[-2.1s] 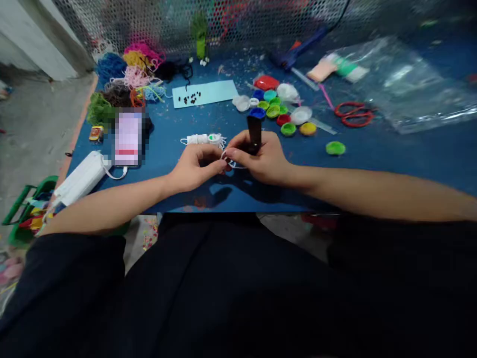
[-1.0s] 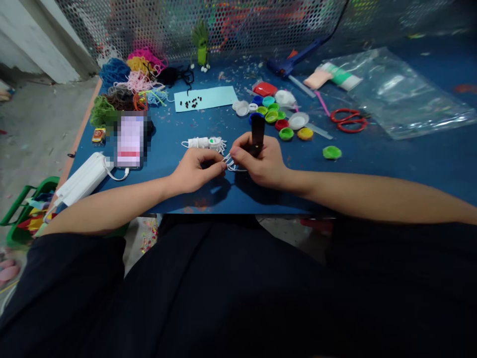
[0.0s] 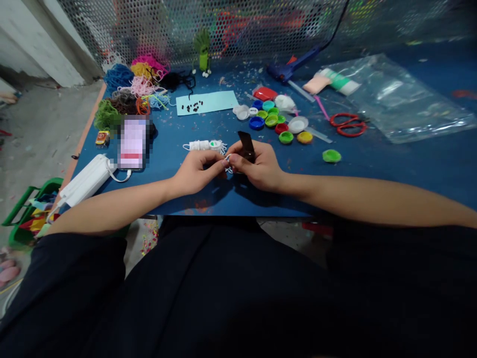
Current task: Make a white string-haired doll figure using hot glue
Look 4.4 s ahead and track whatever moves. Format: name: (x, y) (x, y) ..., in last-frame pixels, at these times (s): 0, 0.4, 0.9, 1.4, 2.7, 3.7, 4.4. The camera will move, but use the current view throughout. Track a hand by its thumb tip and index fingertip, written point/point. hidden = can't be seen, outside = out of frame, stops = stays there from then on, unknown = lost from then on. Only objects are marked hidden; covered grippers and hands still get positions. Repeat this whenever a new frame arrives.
white string doll figure: (206, 145) (206, 145) (206, 145) (206, 145) (206, 145) (213, 146) (211, 135)
flat metal blade: (247, 146) (247, 141) (229, 139) (230, 143) (247, 156) (232, 170) (233, 178)
loose white string: (230, 169) (231, 166) (231, 167) (231, 167) (233, 168) (222, 175) (222, 175)
blue hot glue gun: (290, 68) (290, 68) (290, 68) (290, 68) (290, 68) (290, 68) (275, 69)
left hand: (235, 162)/(228, 172) (232, 158)/(223, 169) (209, 138)/(208, 151) (218, 143)/(215, 156) (229, 166)/(223, 177) (217, 154)/(211, 157) (207, 146)/(206, 150)
right hand: (226, 160)/(228, 161) (231, 156)/(229, 151) (237, 141)/(233, 139) (237, 143)/(233, 142) (224, 159)/(229, 159) (227, 180)/(223, 154) (281, 80)/(271, 75)

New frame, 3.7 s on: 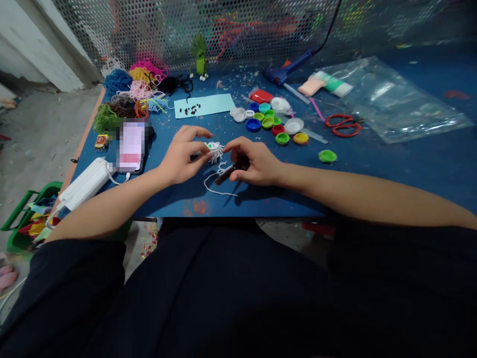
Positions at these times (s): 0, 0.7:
white string doll figure: (212, 148) (208, 138)
blue hot glue gun: (285, 70) (270, 73)
left hand: (215, 156)/(209, 159) (205, 148)/(204, 152)
right hand: (225, 181)/(221, 156) (277, 83)/(267, 78)

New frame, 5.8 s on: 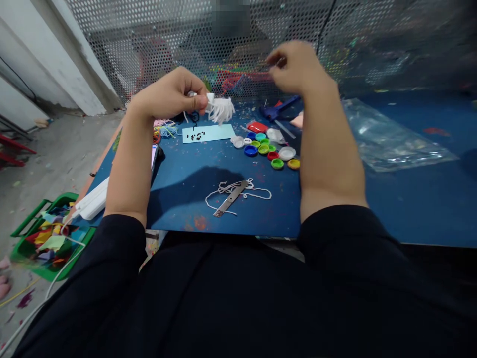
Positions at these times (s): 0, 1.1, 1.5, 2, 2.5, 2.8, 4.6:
white string doll figure: hidden (213, 72) (201, 23) (209, 21) (209, 23) (208, 23) (203, 163)
right hand: (271, 74)/(270, 67) (228, 57)/(233, 56) (258, 14)/(268, 26) (254, 15)/(259, 37) (250, 27)/(247, 54) (245, 41)/(234, 61) (250, 110)/(241, 124)

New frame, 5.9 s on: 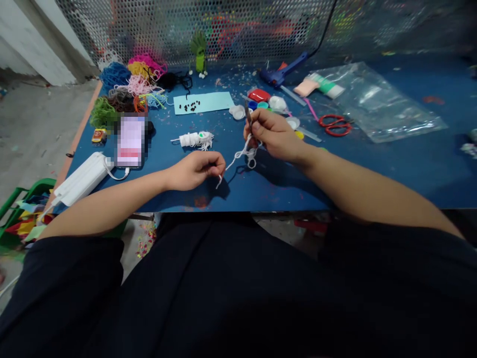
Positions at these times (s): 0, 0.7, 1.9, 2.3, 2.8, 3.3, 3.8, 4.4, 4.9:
flat metal blade: (249, 121) (245, 151) (250, 147) (254, 144) (256, 142) (257, 133) (240, 122) (233, 135) (235, 136)
loose white string: (242, 154) (220, 170) (229, 169) (227, 167) (228, 167) (230, 162) (237, 160) stops
left hand: (221, 173)/(217, 177) (227, 161)/(216, 154) (235, 167)/(222, 176) (221, 164)/(221, 171) (229, 154)/(224, 168) (227, 156)/(226, 168) (212, 142)/(215, 151) stops
right hand: (249, 125)/(248, 130) (222, 177)/(224, 170) (220, 159)/(226, 161) (222, 158)/(230, 161) (224, 156)/(232, 158) (225, 153)/(233, 156) (242, 128)/(241, 107) (236, 143)/(234, 121) (235, 142)/(235, 122)

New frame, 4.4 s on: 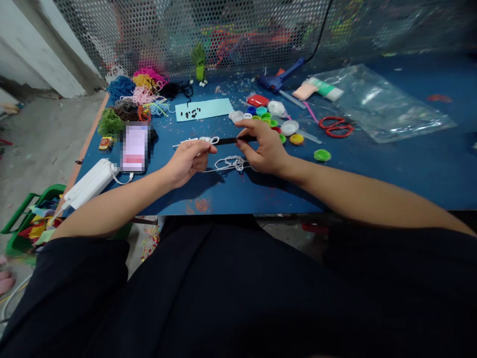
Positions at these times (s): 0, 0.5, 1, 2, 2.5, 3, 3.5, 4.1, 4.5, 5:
white string doll figure: (197, 140) (197, 140) (197, 140) (197, 140) (197, 140) (198, 143) (214, 145) stops
flat metal blade: (232, 140) (233, 141) (221, 151) (232, 158) (229, 167) stops
left hand: (211, 144)/(214, 153) (214, 146)/(214, 156) (221, 158)/(214, 165) (228, 156)/(221, 167) (230, 163)/(226, 172) (201, 148)/(199, 135) (212, 153)/(214, 140) stops
right hand: (235, 147)/(233, 127) (234, 147)/(233, 128) (224, 159)/(225, 139) (222, 161)/(222, 157) (226, 154)/(227, 156) (236, 135)/(235, 141) (227, 149)/(229, 153) (225, 152)/(229, 156) (225, 155)/(229, 156) (227, 151)/(229, 157)

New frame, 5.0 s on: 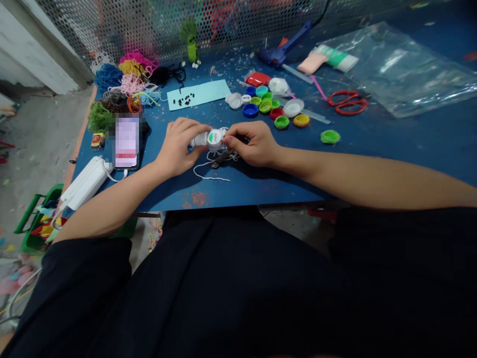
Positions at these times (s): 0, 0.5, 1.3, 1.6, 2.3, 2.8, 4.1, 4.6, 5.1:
white string doll figure: (208, 138) (208, 139) (210, 141) (207, 137) (195, 134) stops
flat metal blade: (222, 159) (222, 159) (222, 159) (222, 159) (223, 156) (231, 130) (244, 142) (237, 137) (241, 126)
loose white string: (217, 161) (217, 161) (217, 161) (217, 161) (217, 161) (232, 150) (226, 159) (216, 162) (221, 161)
left hand: (207, 147)/(211, 132) (207, 148)/(213, 132) (210, 147)/(214, 134) (204, 145)/(209, 131) (209, 165)/(210, 161) (209, 167)/(210, 173) (202, 141)/(198, 140) (222, 154)/(212, 151) (229, 159)/(222, 162)
right hand: (221, 141)/(225, 147) (220, 144)/(226, 148) (223, 146)/(229, 152) (233, 135)/(226, 149) (231, 151)/(231, 151) (238, 126)/(231, 129) (226, 157)/(237, 150) (212, 161)/(218, 158) (213, 152)/(222, 152)

